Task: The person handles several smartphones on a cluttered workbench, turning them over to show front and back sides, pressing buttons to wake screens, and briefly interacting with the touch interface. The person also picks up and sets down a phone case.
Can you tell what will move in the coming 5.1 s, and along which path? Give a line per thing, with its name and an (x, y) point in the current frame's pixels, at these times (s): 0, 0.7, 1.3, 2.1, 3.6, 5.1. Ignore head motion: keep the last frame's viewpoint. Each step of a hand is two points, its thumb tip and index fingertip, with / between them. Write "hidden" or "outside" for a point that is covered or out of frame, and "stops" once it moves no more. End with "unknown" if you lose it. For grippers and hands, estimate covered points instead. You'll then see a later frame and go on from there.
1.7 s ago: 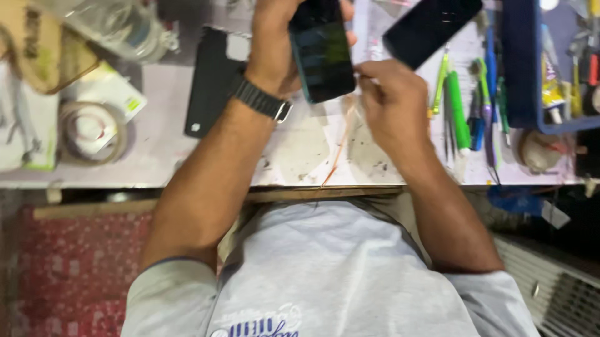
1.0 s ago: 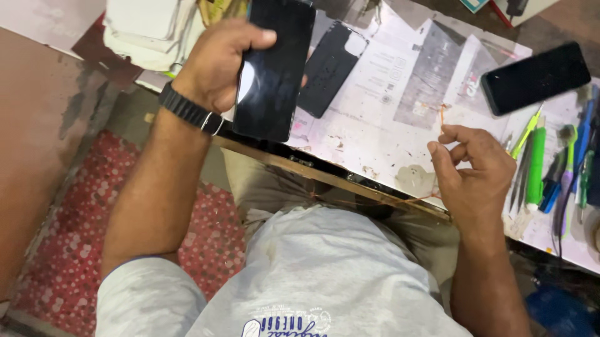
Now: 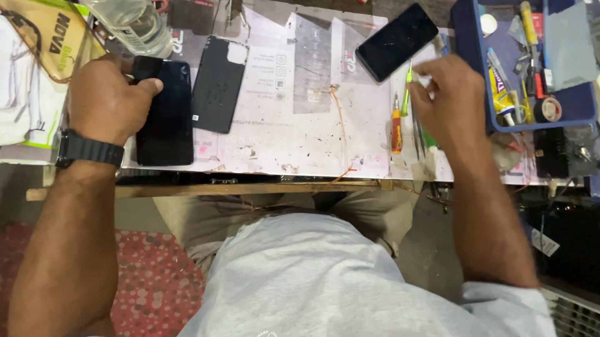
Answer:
smartphone with cracked back: (397, 42) (397, 42) (397, 42) (396, 31) (379, 85) (376, 79)
orange-handled screwdriver: (397, 129) (404, 114) (447, 98) stops
left hand: (157, 84)/(135, 73) (205, 98)/(184, 79) (333, 143)/(328, 125) (319, 130)/(318, 120) (344, 135)/(347, 114) (369, 137)/(389, 118)
right hand: (411, 86)/(417, 72) (399, 117)/(410, 103) (384, 98)/(388, 88) (410, 56)/(385, 16) (417, 67)/(349, 74) (407, 61)/(350, 58)

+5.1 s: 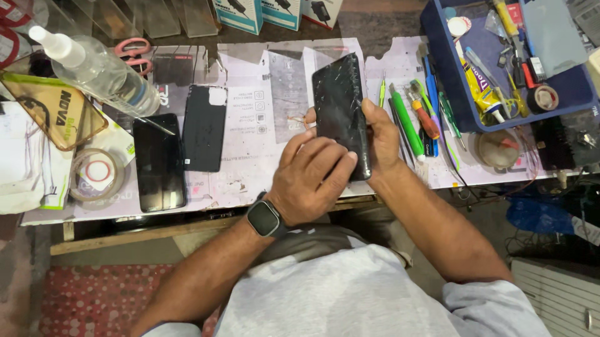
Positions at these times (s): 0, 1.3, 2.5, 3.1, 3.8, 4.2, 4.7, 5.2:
smartphone with cracked back: (341, 116) (321, 114) (320, 111) (322, 115) (327, 121) (328, 122) (326, 122) (321, 117)
left hand: (342, 170)/(353, 153) (300, 71)/(329, 80) (281, 70)/(341, 76) (284, 77)/(341, 91) (296, 85)/(350, 98) (298, 81)/(349, 96) (295, 83)/(347, 97) (288, 83)/(345, 90)
right hand: (370, 95)/(321, 98) (328, 174)/(337, 137) (332, 169)/(334, 141) (332, 173)/(333, 143) (350, 132)/(346, 132) (316, 173)/(334, 124) (327, 178)/(355, 135) (314, 179)/(359, 128)

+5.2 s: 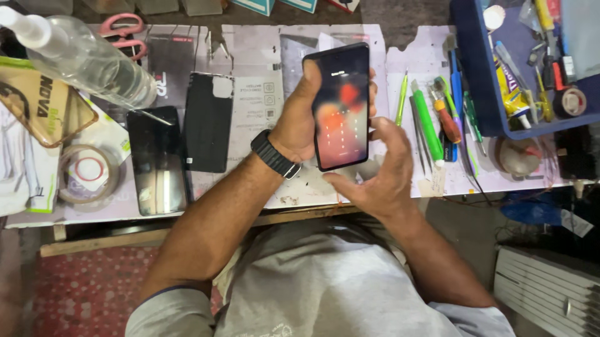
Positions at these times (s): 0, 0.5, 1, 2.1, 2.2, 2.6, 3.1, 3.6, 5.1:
smartphone with cracked back: (339, 107) (339, 103) (341, 107) (321, 100) (318, 96) (329, 90) (355, 73) (359, 94) (355, 85)
left hand: (302, 65)/(366, 73) (291, 54)/(360, 63) (275, 50)/(375, 67) (252, 46)/(362, 45) (249, 45)/(359, 45) (295, 47)/(346, 55) (305, 52)/(345, 50) (314, 48)/(384, 56) (317, 51)/(376, 56)
right hand: (324, 172)/(381, 121) (314, 168)/(383, 113) (319, 169)/(396, 121) (336, 156)/(341, 144) (338, 154)/(342, 142) (348, 144)/(366, 126) (362, 140)/(362, 114) (346, 155)/(341, 136) (344, 154)/(341, 138)

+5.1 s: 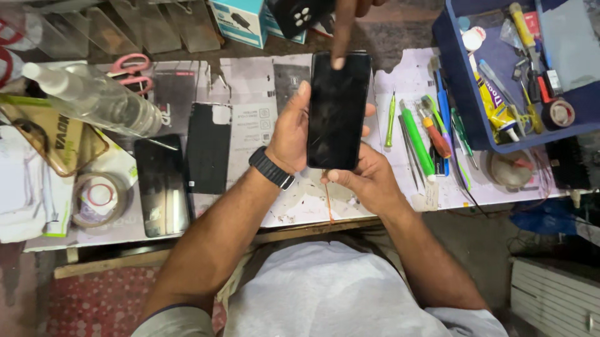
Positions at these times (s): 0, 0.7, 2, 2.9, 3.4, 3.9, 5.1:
smartphone with cracked back: (337, 110) (348, 122) (346, 125) (348, 126) (348, 128) (347, 124) (345, 119)
left hand: (299, 82)/(356, 84) (339, 127)/(364, 112) (315, 103)/(364, 104) (314, 101)/(366, 105) (315, 103)/(364, 108) (315, 99)/(362, 100) (313, 97)/(361, 99)
right hand: (331, 175)/(328, 159) (335, 178)/(332, 163) (339, 181)/(336, 161) (340, 181)/(339, 159) (341, 182)/(337, 166) (341, 181)/(339, 169) (345, 177)/(338, 164)

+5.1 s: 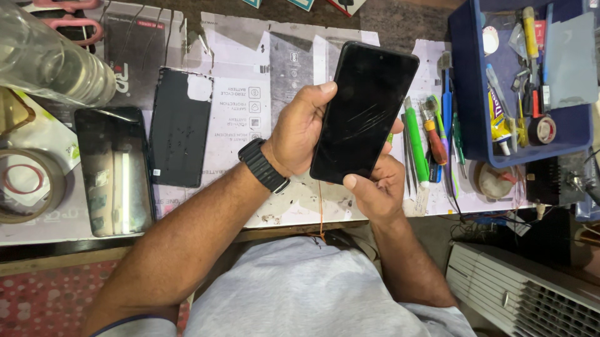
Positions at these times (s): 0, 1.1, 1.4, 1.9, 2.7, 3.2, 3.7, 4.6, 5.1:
smartphone with cracked back: (364, 114) (339, 110) (329, 110) (335, 115) (345, 118) (339, 111) (341, 117) (340, 117) (334, 98)
left hand: (332, 83)/(389, 94) (317, 84)/(374, 83) (310, 75)/(366, 84) (289, 57)/(365, 76) (307, 60)/(373, 79) (297, 49)/(373, 80) (301, 50)/(375, 83) (308, 41)/(372, 82) (317, 26)/(360, 66)
right hand: (351, 180)/(343, 163) (360, 165)/(340, 155) (357, 158)/(334, 144) (335, 184)/(364, 152) (347, 211)/(368, 168) (374, 210)/(386, 172) (394, 187)/(390, 156) (397, 196)/(435, 129) (347, 267)/(343, 259)

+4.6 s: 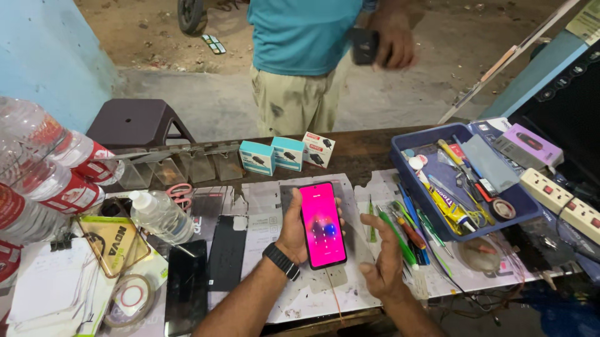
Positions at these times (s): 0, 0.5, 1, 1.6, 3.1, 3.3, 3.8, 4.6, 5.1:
smartphone with cracked back: (322, 225) (319, 216) (312, 207) (324, 224) (319, 217) (314, 214) (311, 210) stops
left hand: (292, 187)/(336, 201) (298, 180)/(331, 195) (284, 172)/(327, 187) (299, 205)/(340, 215) (288, 183)/(330, 185) (285, 183)/(327, 191) (279, 181)/(318, 185) (279, 182)/(316, 186) (281, 179)/(318, 181)
right hand: (362, 265)/(376, 218) outside (352, 336)/outside (337, 309)/(336, 312) (328, 273)/(348, 246) (313, 280)/(325, 234) (312, 265)/(324, 230) (317, 262)/(343, 215) (314, 263)/(343, 215)

